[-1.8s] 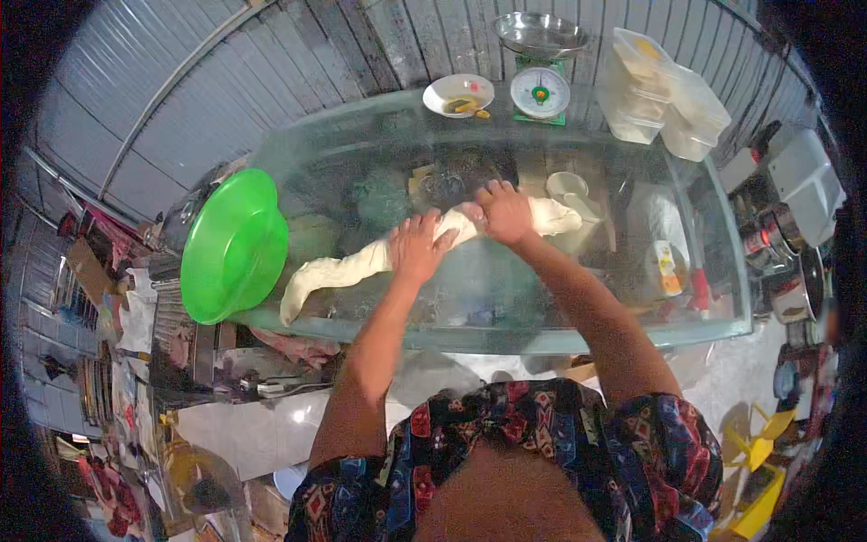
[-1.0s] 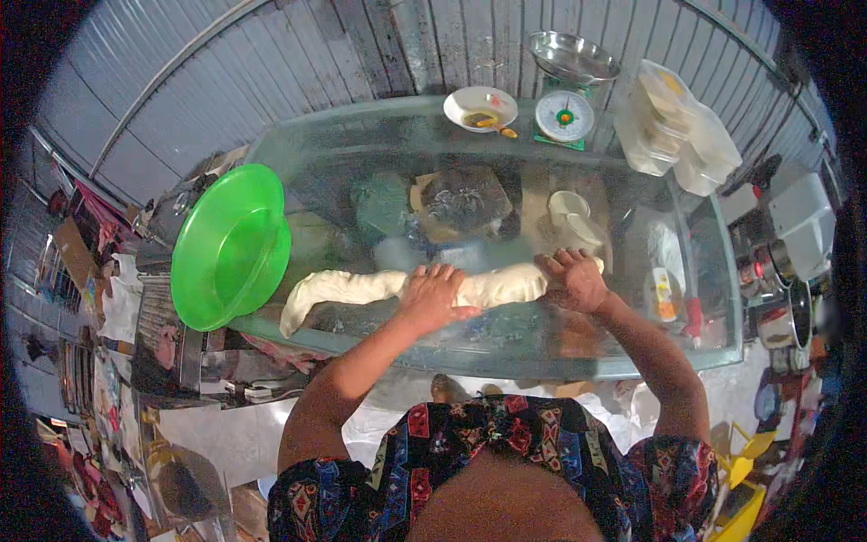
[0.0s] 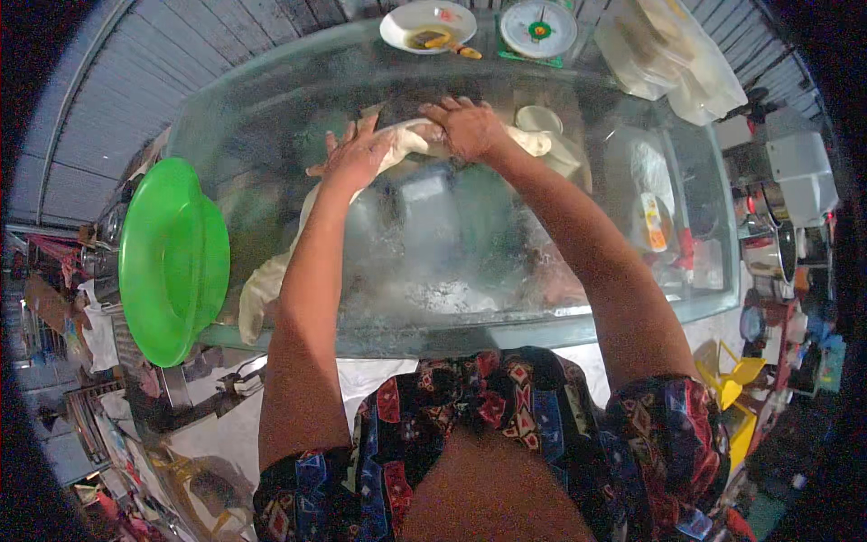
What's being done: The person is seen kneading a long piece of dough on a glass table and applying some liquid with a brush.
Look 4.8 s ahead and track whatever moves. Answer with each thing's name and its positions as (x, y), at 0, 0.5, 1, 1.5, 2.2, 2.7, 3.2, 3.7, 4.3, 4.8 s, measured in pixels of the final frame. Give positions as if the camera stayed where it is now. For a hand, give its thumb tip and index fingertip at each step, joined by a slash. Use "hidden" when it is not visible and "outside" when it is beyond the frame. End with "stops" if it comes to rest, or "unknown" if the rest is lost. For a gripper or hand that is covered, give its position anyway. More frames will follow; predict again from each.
long rope of white dough: (379, 152) (381, 172) (409, 238) (411, 232) (395, 202) (416, 225) (446, 266) (402, 244) (414, 231) (430, 244)
left hand: (381, 143)/(376, 124) (413, 184)/(389, 155) (435, 267)/(406, 218) (456, 245)/(439, 206) (431, 157)/(404, 130) (448, 230)/(436, 188) (493, 281)/(467, 228) (504, 228)/(478, 209) (462, 182)/(450, 157) (478, 239)/(464, 212)
right hand: (424, 138)/(425, 113) (443, 175)/(449, 141) (501, 259)/(496, 228) (467, 234)/(469, 195) (445, 143)/(458, 115) (464, 241)/(468, 194) (523, 268)/(527, 220) (523, 204)/(532, 200) (477, 181)/(484, 157) (488, 251)/(483, 215)

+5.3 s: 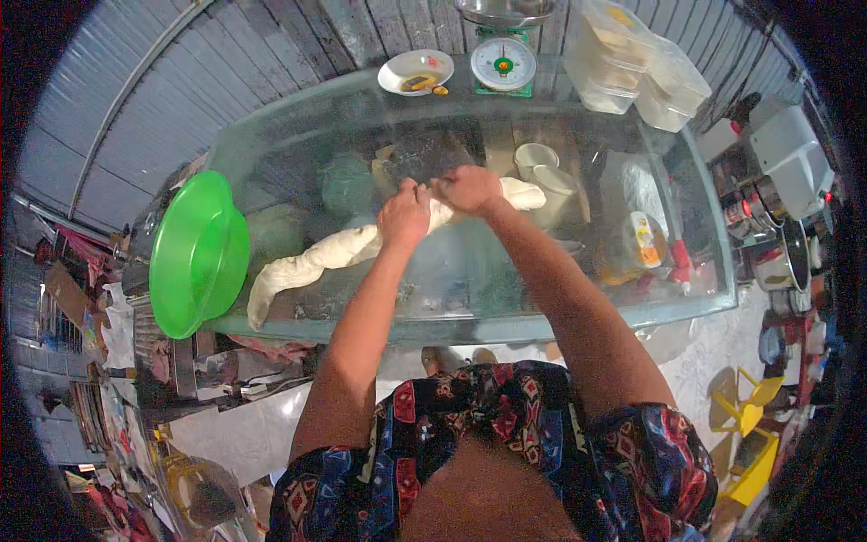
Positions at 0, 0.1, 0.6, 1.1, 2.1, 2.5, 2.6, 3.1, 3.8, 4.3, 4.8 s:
long rope of white dough: (400, 226) (403, 226) (407, 231) (402, 230) (392, 232) (400, 238) (394, 232) (393, 210) (403, 260) (411, 260) (393, 256)
left hand: (424, 190)/(412, 191) (423, 183)/(417, 183) (477, 236)/(469, 187) (485, 212)/(463, 190) (401, 248)/(378, 219) (401, 253)/(378, 234) (392, 240)/(371, 231) (376, 208)/(355, 188) (431, 267)/(406, 228) (499, 256)/(487, 227) (498, 200)/(474, 181)
right hand: (435, 185)/(451, 181) (448, 160)/(453, 169) (485, 226)/(492, 189) (486, 193)/(495, 186) (404, 230)/(408, 193) (419, 248)/(417, 210) (408, 233)/(412, 203) (401, 183)/(414, 157) (470, 225)/(467, 190) (497, 228)/(496, 209) (486, 169)/(501, 151)

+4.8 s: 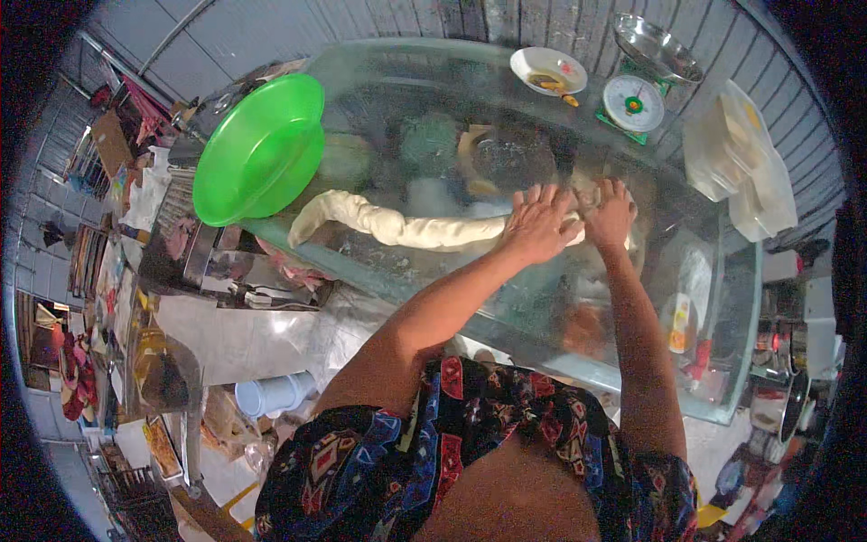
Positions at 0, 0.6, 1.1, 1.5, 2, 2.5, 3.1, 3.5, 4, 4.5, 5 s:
long rope of white dough: (461, 233) (444, 236) (442, 233) (454, 233) (435, 230) (445, 233) (420, 280) (420, 278) (437, 229) (436, 222) (435, 219)
left hand: (581, 226)/(565, 197) (568, 281)/(580, 233) (424, 226)/(409, 205) (416, 210)/(401, 217) (366, 174)/(374, 174) (390, 205)/(388, 195) (369, 276)/(361, 245) (367, 256)/(368, 230) (397, 178)/(393, 156) (349, 134)/(367, 134) (353, 206)/(346, 174)
right hand: (578, 191)/(598, 181) (591, 252)/(601, 240) (595, 233)/(599, 221) (594, 223)/(600, 224) (603, 203)/(611, 195) (407, 220)/(427, 197) (407, 324)/(403, 290) (381, 287)/(387, 253) (398, 190)/(425, 174) (415, 157)/(441, 149) (353, 189)/(373, 165)

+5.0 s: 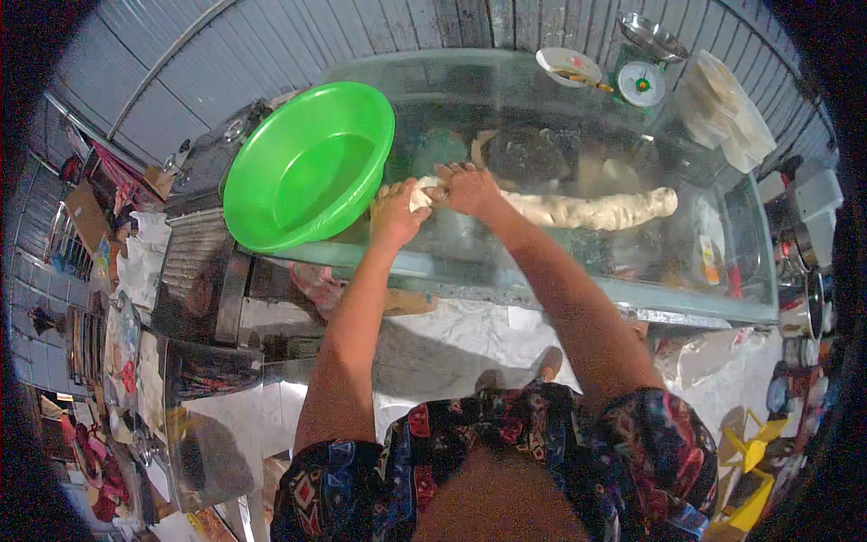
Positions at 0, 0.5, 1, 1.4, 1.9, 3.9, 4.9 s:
long rope of white dough: (522, 207) (515, 219) (529, 213) (523, 209) (531, 210) (543, 191) (560, 183)
left hand: (429, 212)/(414, 180) (420, 234)/(415, 191) (423, 237)/(399, 198) (418, 221)/(397, 200) (414, 216)/(389, 185) (541, 184)/(526, 172) (610, 181)/(585, 163)
right hand: (430, 193)/(440, 168) (441, 264)/(433, 222) (419, 204)/(426, 177) (417, 207)/(430, 185) (422, 212)/(433, 183) (577, 154)/(572, 158) (608, 171)/(607, 156)

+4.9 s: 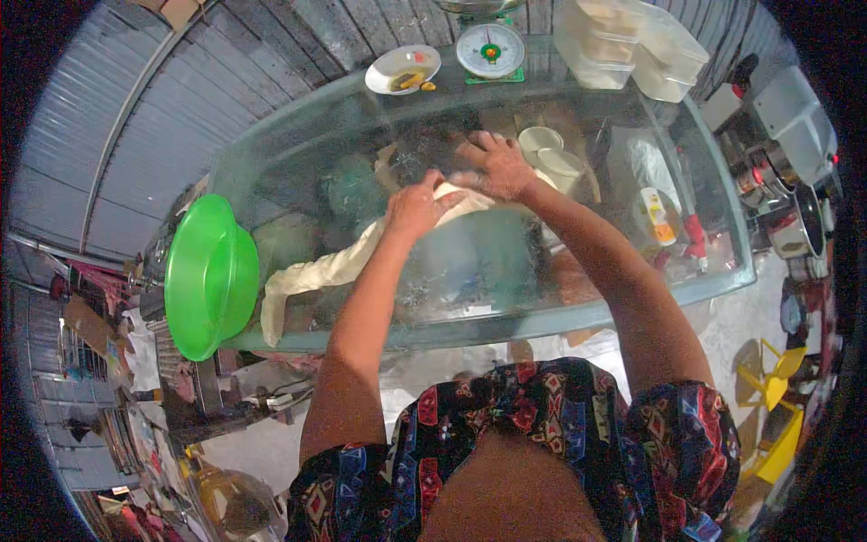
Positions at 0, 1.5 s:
long rope of white dough: (404, 221) (404, 241)
left hand: (463, 194)/(437, 180) (487, 185)/(468, 188)
right hand: (455, 185)/(462, 160) (509, 169)/(516, 172)

